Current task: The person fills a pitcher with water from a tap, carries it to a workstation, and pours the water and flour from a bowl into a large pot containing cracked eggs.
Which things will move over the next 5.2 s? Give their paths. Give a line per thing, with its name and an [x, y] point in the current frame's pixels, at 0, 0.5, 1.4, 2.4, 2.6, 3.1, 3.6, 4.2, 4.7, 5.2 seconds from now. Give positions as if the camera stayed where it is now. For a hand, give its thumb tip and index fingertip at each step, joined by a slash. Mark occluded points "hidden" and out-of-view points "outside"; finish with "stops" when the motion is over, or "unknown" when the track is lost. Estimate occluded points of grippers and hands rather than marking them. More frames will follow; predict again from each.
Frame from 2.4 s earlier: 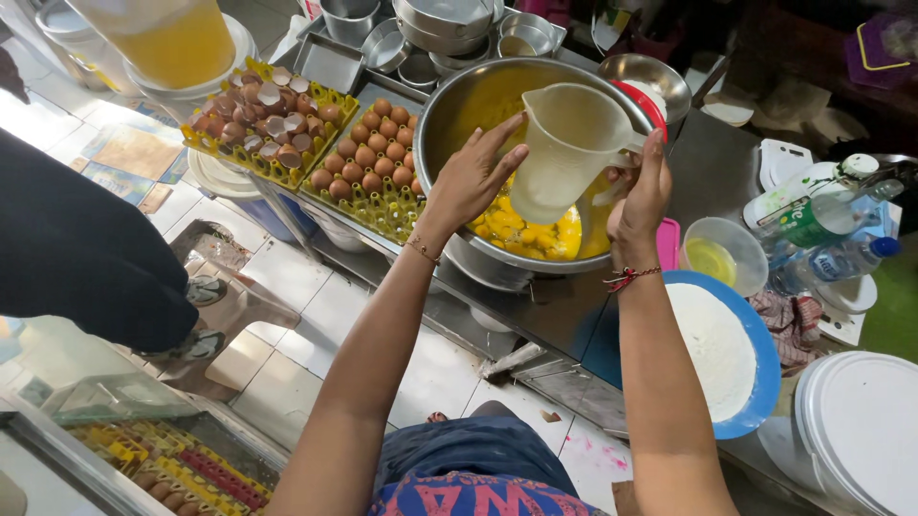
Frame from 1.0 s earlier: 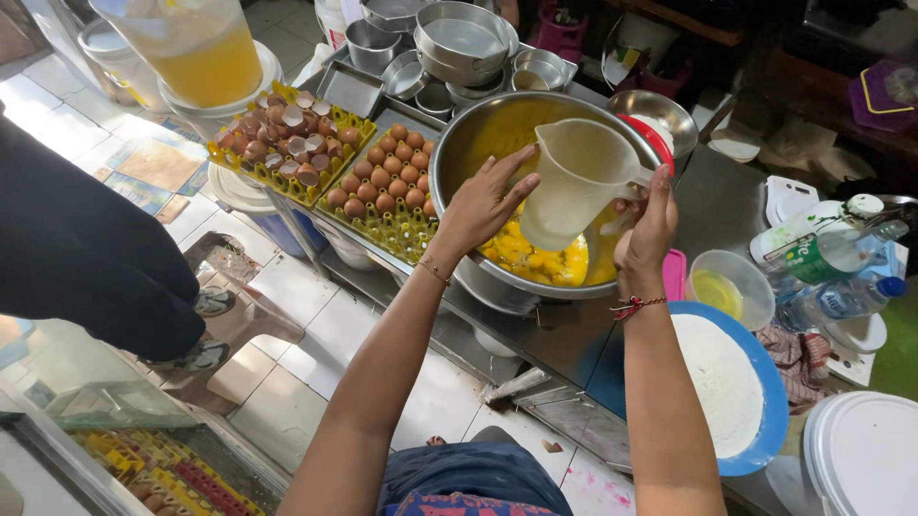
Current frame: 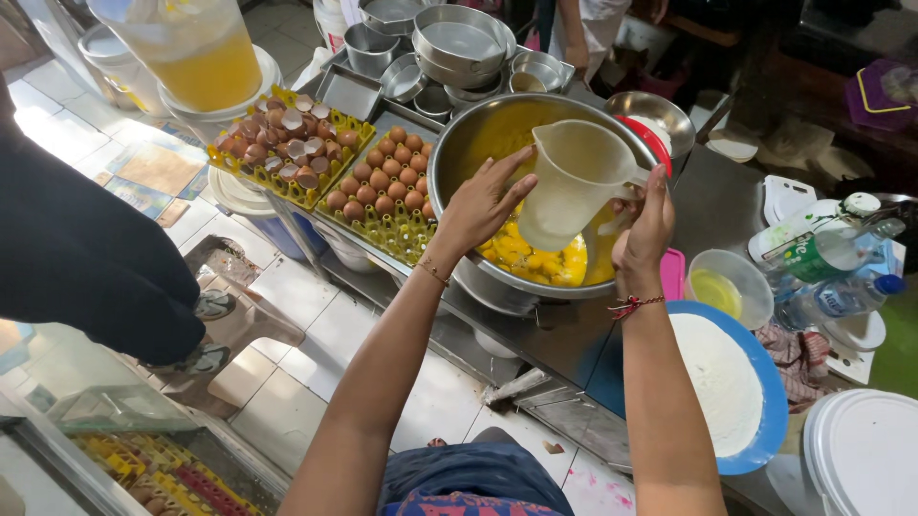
translucent plastic pitcher: [574, 181] [574, 181] [574, 182] [573, 179] [578, 169] [622, 124] stops
left hand: [534, 181]/[537, 147] [534, 181]/[535, 150] [534, 179]/[534, 148] [522, 167]/[524, 128] [493, 165]/[498, 129] [486, 170]/[487, 152] [488, 171]/[486, 155] [488, 170]/[489, 158] [487, 171]/[490, 164] [488, 171]/[491, 167]
right hand: [668, 166]/[639, 180] [668, 165]/[638, 179] [666, 165]/[637, 176] [663, 167]/[641, 166] [671, 153]/[646, 161] [760, 84]/[725, 110] [776, 65]/[734, 107] [779, 56]/[739, 99] [765, 58]/[749, 100] [777, 60]/[748, 105]

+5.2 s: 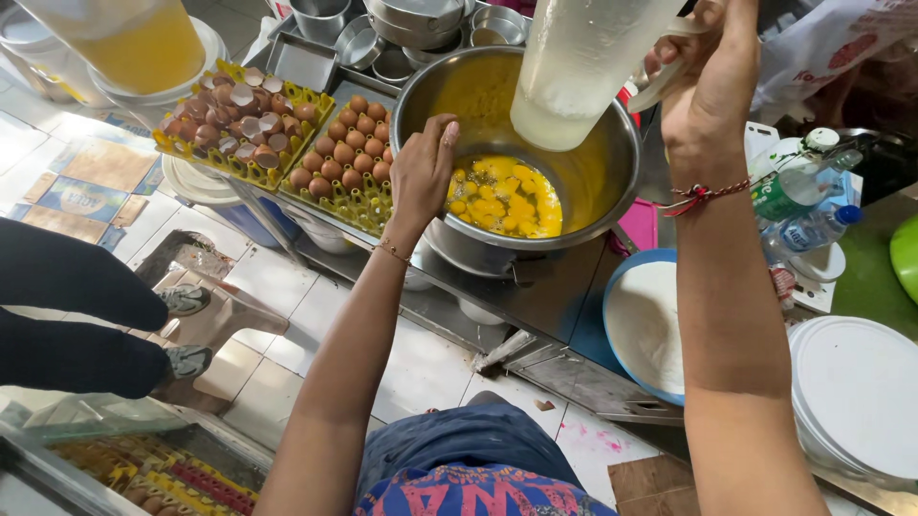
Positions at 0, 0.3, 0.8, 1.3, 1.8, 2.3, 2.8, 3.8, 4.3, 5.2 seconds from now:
translucent plastic pitcher: [582, 60] [534, 110] [569, 50] [544, 120] outside outside outside outside outside outside
left hand: [452, 129]/[456, 125] [449, 122]/[415, 77] [442, 122]/[418, 79] [469, 137]/[446, 82] outside/[904, 446] outside outside outside outside outside
right hand: outside/[709, 34] [578, 70]/[592, 82] [541, 99]/[572, 105] [612, 115]/[595, 127] outside outside outside outside outside outside

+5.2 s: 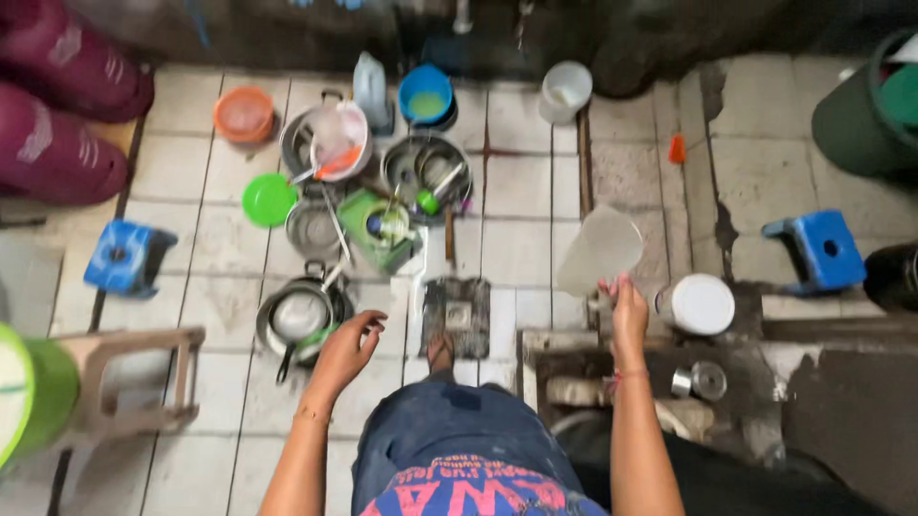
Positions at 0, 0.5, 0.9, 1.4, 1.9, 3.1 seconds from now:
translucent plastic pitcher: [600, 252] [629, 177] [574, 107] [534, 71] [539, 73] outside
metal tap handle: hidden [531, 28] [531, 28] [530, 33] [539, 12] outside
left hand: [381, 327]/[387, 314] [497, 162]/[499, 157] [512, 115]/[500, 105] [518, 59]/[514, 62] [516, 48]/[519, 44] [464, 187]/[469, 194]
right hand: [625, 272]/[612, 292] [635, 190]/[631, 203] [574, 114]/[581, 124] [541, 80]/[544, 89] [547, 83]/[548, 93] outside

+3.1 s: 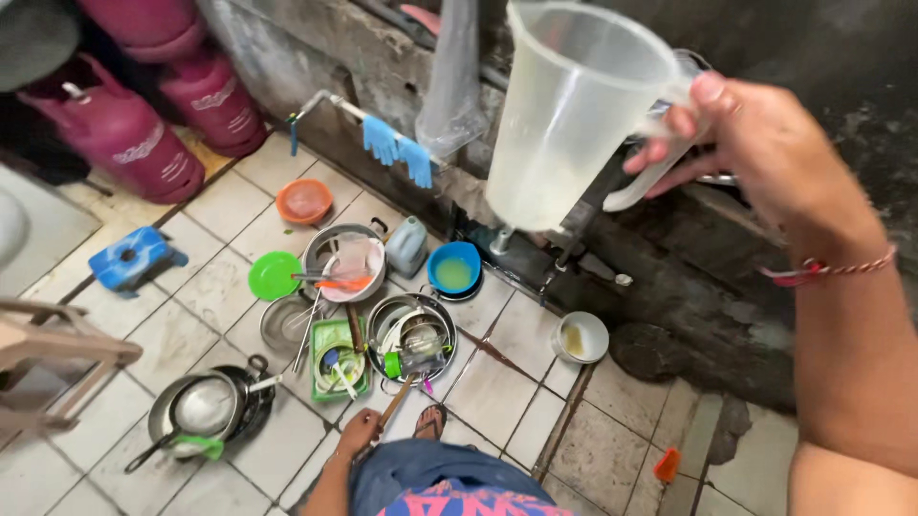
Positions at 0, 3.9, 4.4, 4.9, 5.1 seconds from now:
translucent plastic pitcher: [574, 115] hidden hidden [329, 206] [225, 381]
left hand: [378, 408]/[382, 415] [328, 426]/[333, 430] [312, 442]/[318, 446] outside outside

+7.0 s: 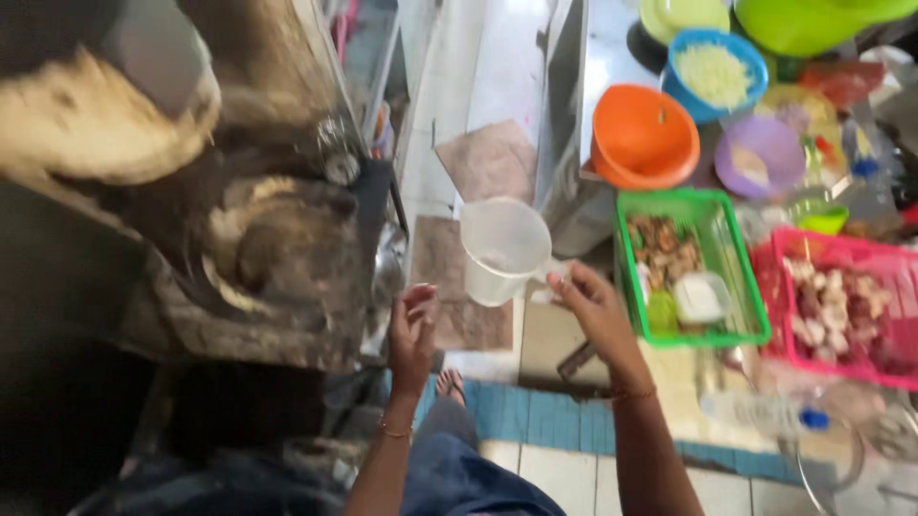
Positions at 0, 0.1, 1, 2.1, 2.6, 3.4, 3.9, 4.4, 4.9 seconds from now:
translucent plastic pitcher: [503, 251] [482, 191] outside outside outside outside outside outside outside
left hand: [434, 313]/[426, 289] [448, 237]/[421, 195] outside outside outside outside outside outside outside
right hand: [553, 276]/[553, 283] [530, 215]/[528, 224] outside outside outside outside outside outside outside

